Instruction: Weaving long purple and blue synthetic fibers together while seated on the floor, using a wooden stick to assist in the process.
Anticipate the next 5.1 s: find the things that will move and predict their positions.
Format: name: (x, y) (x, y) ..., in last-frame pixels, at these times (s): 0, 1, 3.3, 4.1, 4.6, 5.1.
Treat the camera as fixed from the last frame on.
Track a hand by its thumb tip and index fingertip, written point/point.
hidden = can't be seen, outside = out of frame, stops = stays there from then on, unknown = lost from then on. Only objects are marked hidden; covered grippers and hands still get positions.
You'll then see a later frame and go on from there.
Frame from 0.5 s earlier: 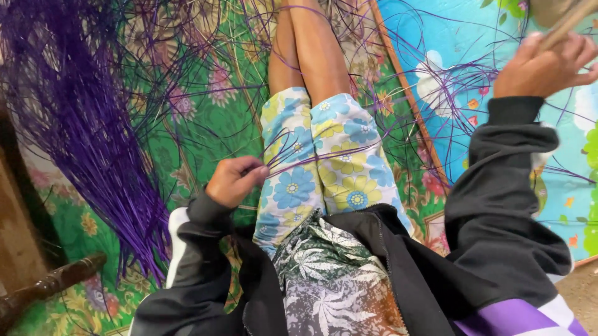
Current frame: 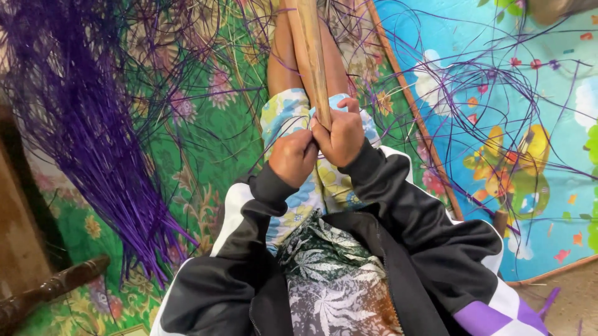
wooden stick: (313, 58) (312, 57) hidden (415, 59) (476, 57) (539, 41)
small bunch of thin purple fiber strands: (297, 125) (314, 137) (334, 138) (343, 130) (356, 137) (345, 138)
left hand: (316, 142)/(313, 151) (319, 144)/(318, 147) (289, 135)/(290, 133) (333, 134)/(335, 135) (330, 152)/(332, 152) (306, 153)/(309, 155)
right hand: (309, 120)/(317, 124) (319, 120)/(313, 121) (589, 48)/(571, 53) (355, 114)/(360, 123) (402, 90)/(406, 95) (489, 69)/(465, 71)

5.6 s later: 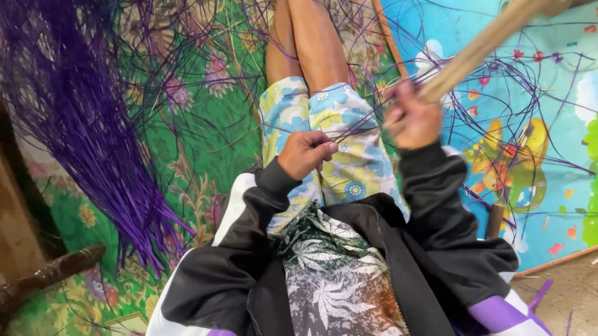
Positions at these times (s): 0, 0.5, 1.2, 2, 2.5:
wooden stick: (478, 49) (399, 58) (306, 70) (473, 38) (551, 81)
small bunch of thin purple fiber strands: (357, 128) (343, 134) (322, 136) (336, 130) (290, 151)
left hand: (332, 148)/(333, 151) (303, 151)/(302, 156) (322, 139)/(322, 143) (269, 165)/(271, 172) outside
right hand: (406, 84)/(403, 87) (595, 33)/(581, 37) (322, 118)/(330, 123) (437, 71)/(442, 84) (530, 73)/(534, 73)

